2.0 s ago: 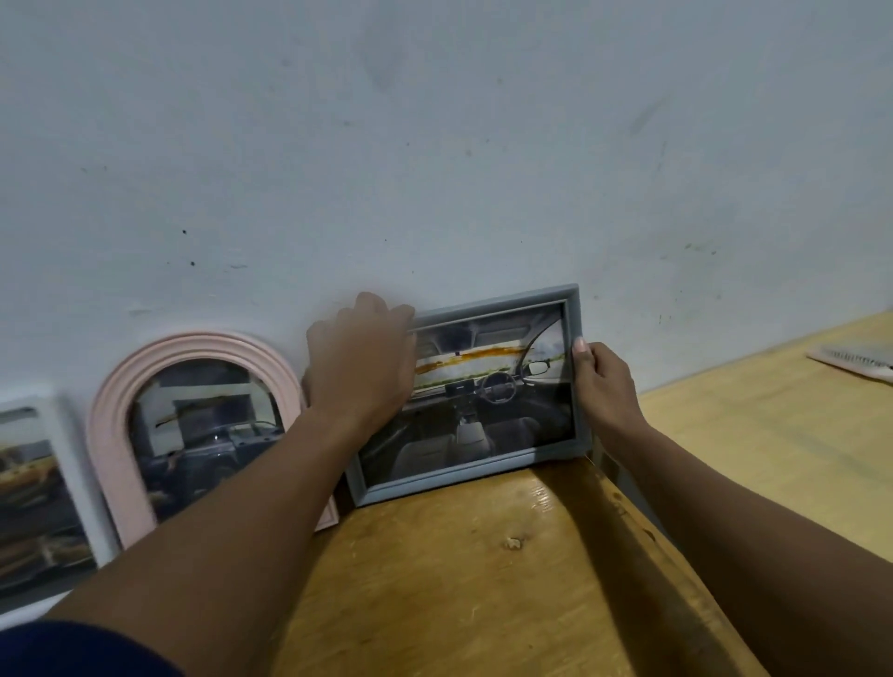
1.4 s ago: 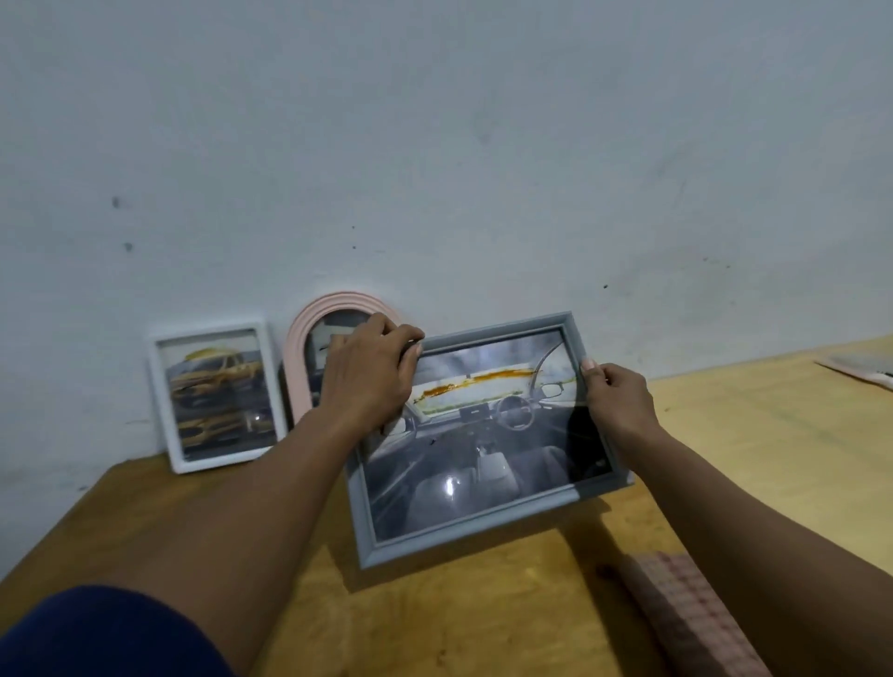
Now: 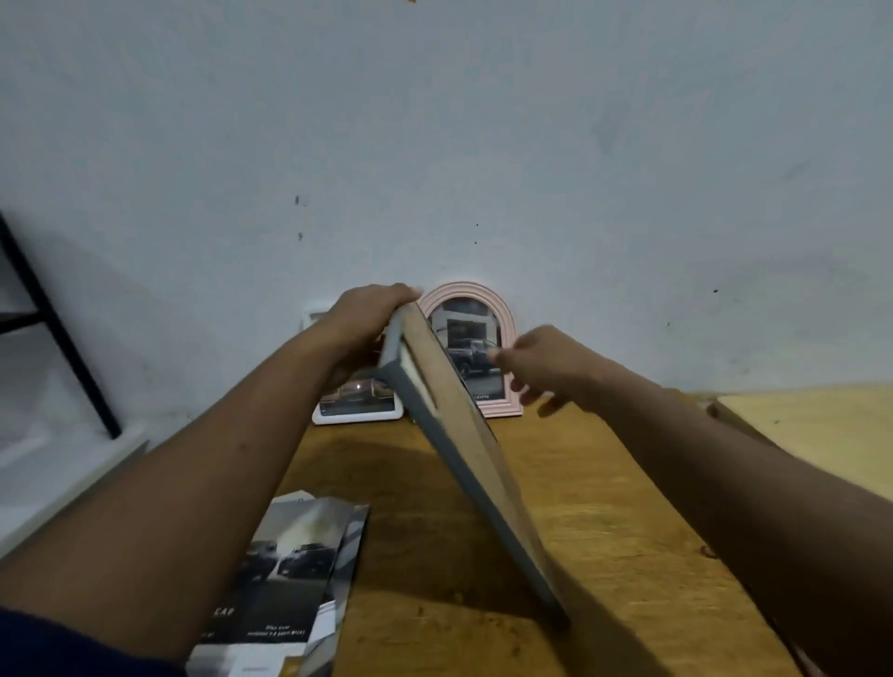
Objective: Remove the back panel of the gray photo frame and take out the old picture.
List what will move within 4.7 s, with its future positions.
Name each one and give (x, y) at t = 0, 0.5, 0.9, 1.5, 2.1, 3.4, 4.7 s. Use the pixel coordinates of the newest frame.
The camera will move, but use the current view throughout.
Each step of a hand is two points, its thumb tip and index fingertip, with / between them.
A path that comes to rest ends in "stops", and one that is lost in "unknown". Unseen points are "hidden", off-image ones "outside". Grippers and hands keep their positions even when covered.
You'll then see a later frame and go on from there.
gray photo frame: (460, 454) (535, 519) (537, 534) (538, 526) (548, 513) (530, 522) (530, 522)
brown back panel: (472, 440) (527, 511) (532, 532) (544, 517) (556, 507) (466, 381) (541, 466)
purple car advert with interior photo: hidden (419, 550) (423, 576) stops
left hand: (424, 282)/(418, 305) (415, 440)/(431, 438) (436, 472)/(425, 454) (391, 504)/(400, 474) (407, 494)/(417, 467) (459, 359)/(472, 377) (445, 441)/(437, 439)
right hand: (489, 350)/(505, 375) (593, 462)/(608, 463) (596, 467)/(614, 457) (426, 550)/(441, 504) (434, 530)/(449, 525) (464, 408)/(468, 401) (634, 445)/(659, 439)

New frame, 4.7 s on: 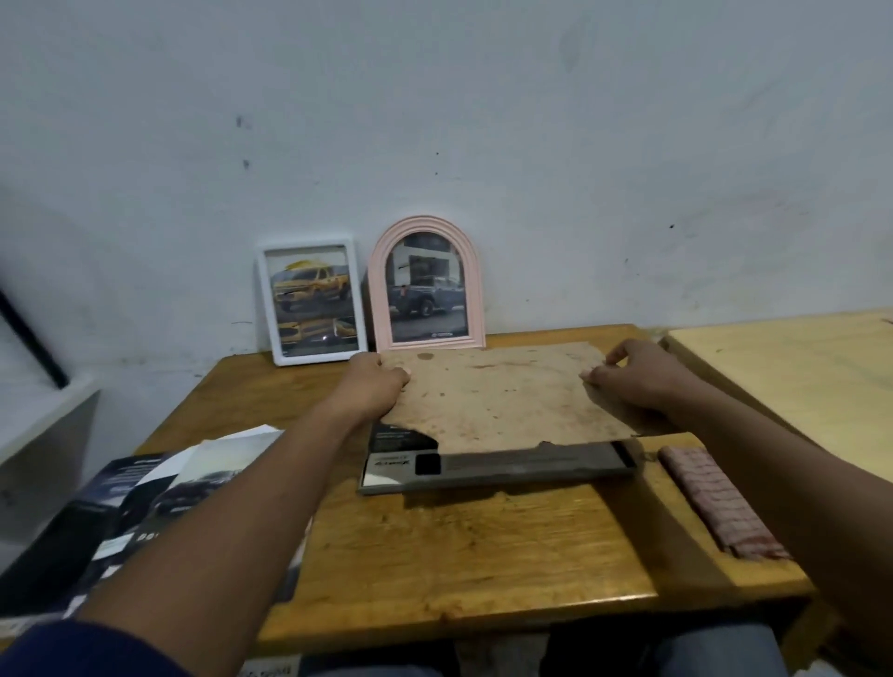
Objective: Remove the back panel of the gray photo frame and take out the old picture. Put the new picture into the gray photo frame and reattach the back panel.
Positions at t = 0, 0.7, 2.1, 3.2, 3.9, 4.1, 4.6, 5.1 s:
brown back panel: (502, 398) (524, 519) (527, 541) stops
purple car advert with interior photo: (467, 463) (467, 463) (473, 396) (624, 342) (637, 367) (634, 367) (616, 364) (616, 364)
left hand: (406, 368)/(399, 369) (394, 529)/(380, 520) (411, 420)/(392, 412) (559, 397)/(540, 371) (596, 401)/(578, 402) (592, 399)/(573, 401) (441, 385)/(428, 372) (263, 481)/(231, 450)
right hand: (586, 366)/(609, 361) (646, 534)/(675, 512) (541, 405)/(581, 401) (724, 330)/(726, 300) (635, 394)/(636, 390) (626, 395)/(628, 385) (483, 372)/(483, 357) (304, 468)/(301, 437)

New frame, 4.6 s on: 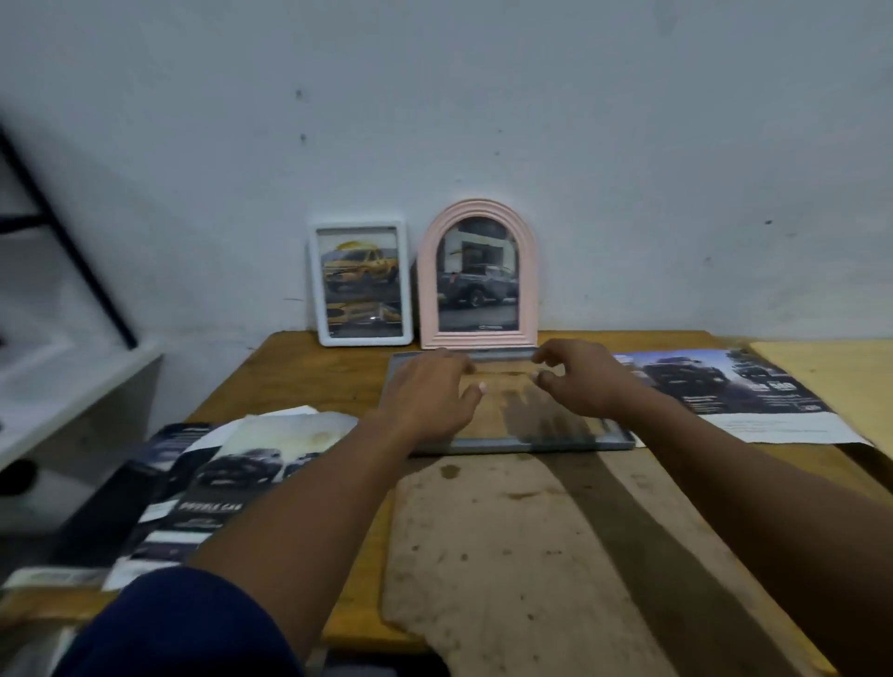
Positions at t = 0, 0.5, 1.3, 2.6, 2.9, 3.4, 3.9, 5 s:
Hilux Travo truck picture: (119, 503) (119, 503) (107, 515) (503, 397) (497, 400) (486, 401) stops
left hand: (485, 383)/(473, 368) (298, 463)/(271, 427) (266, 463)/(244, 433) (433, 410)/(423, 387) (416, 400)/(408, 393) (410, 400)/(405, 378) (409, 397)/(404, 375) (403, 397)/(402, 375)
right hand: (531, 374)/(533, 356) (338, 456)/(338, 422) (301, 460)/(318, 415) (570, 347)/(567, 337) (541, 366)/(545, 354) (533, 389)/(544, 371) (565, 386)/(571, 384) (557, 383)/(560, 373)

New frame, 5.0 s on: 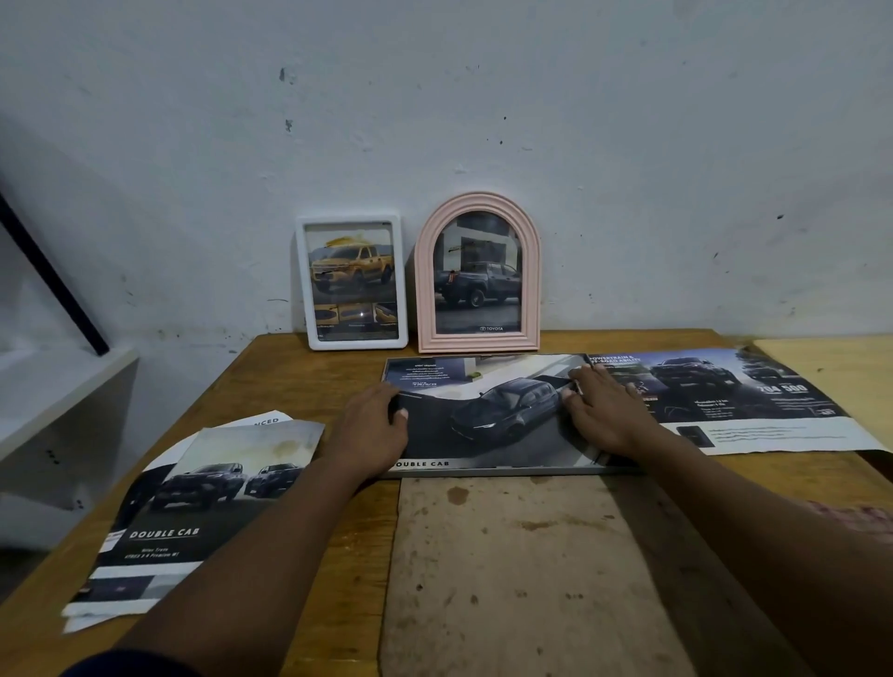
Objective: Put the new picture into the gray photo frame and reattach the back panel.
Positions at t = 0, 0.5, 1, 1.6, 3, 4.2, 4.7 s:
brown back panel: (544, 579) (544, 579) (582, 615) (554, 478) (495, 414) (491, 406) (488, 406)
left hand: (403, 407)/(400, 382) (439, 420)/(420, 378) (499, 475)/(476, 420) (449, 405)/(405, 364) (423, 406)/(413, 364) (418, 406)/(408, 380) (427, 404)/(411, 388)
right hand: (566, 390)/(568, 378) (643, 429)/(649, 415) (655, 482)/(676, 467) (619, 338)/(650, 358) (562, 386)/(574, 380) (556, 404)/(574, 394) (551, 401)/(558, 385)

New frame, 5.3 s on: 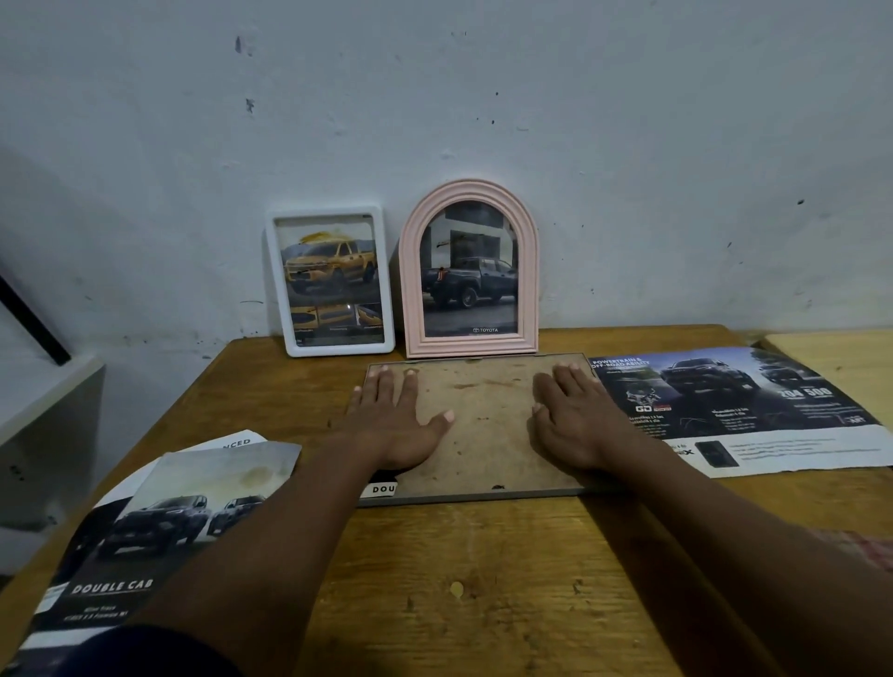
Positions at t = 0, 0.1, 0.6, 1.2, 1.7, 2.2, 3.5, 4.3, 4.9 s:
gray photo frame: (481, 431) (481, 431) (490, 434) (592, 351) (440, 365) (458, 447) (480, 479) stops
brown back panel: (481, 426) (482, 425) (489, 424) (568, 321) hidden hidden hidden hidden hidden
Hilux Travo truck picture: (380, 490) (380, 490) hidden hidden (437, 343) (458, 441) (484, 478) stops
red checkered cloth: (858, 544) (858, 544) (858, 544) (858, 544) (858, 544) (858, 544) outside (434, 449) (405, 461)
left hand: (449, 410)/(412, 367) (450, 407)/(410, 365) (432, 406)/(399, 384) (524, 312)/(520, 323) (403, 176)/(395, 210) (368, 400)/(364, 406) (733, 526)/(669, 440) (357, 430)/(345, 389) (361, 434)/(350, 396)
right hand: (534, 407)/(536, 385) (533, 407)/(536, 386) (581, 396)/(605, 392) (638, 102)/(630, 122) (480, 160)/(482, 208) (560, 447)/(577, 422) (830, 557)/(811, 540) (385, 416)/(394, 404) (374, 436)/(364, 407)

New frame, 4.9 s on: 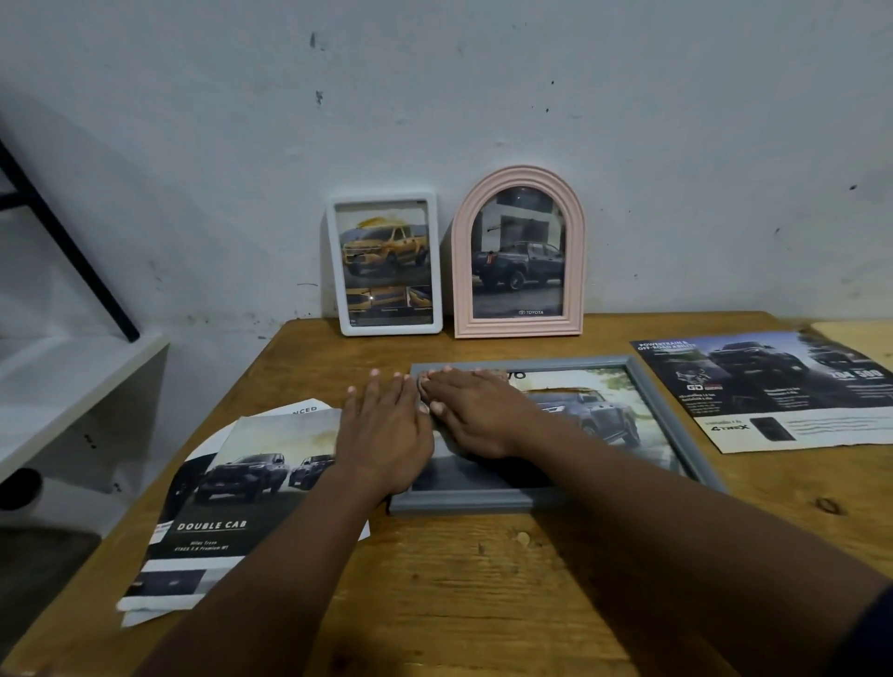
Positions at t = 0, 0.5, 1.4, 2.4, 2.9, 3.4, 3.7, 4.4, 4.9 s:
gray photo frame: (547, 433) (547, 433) (547, 433) (547, 433) (547, 433) (547, 433) (547, 433) (547, 433) (523, 432)
Hilux Travo truck picture: (558, 426) (558, 426) (558, 426) (558, 426) (558, 426) (558, 426) (558, 426) (558, 426) (525, 426)
red checkered cloth: (453, 436) (546, 420) (465, 447) (470, 459) (607, 487) (700, 373) (635, 407) (606, 506) (650, 558)
left hand: (421, 403)/(408, 370) (436, 403)/(419, 369) (418, 394)/(417, 370) (417, 391)/(418, 370) (423, 394)/(416, 372) (540, 415)/(516, 366) (556, 435)/(537, 388) (535, 405)/(535, 382) (637, 530)/(632, 465)
right hand: (435, 405)/(422, 380) (535, 401)/(525, 366) (437, 434)/(424, 400) (428, 476)/(409, 463) (627, 504)/(581, 471) (680, 335)/(671, 354) (634, 410)/(632, 375) (586, 492)/(556, 474) (650, 429)/(657, 417)

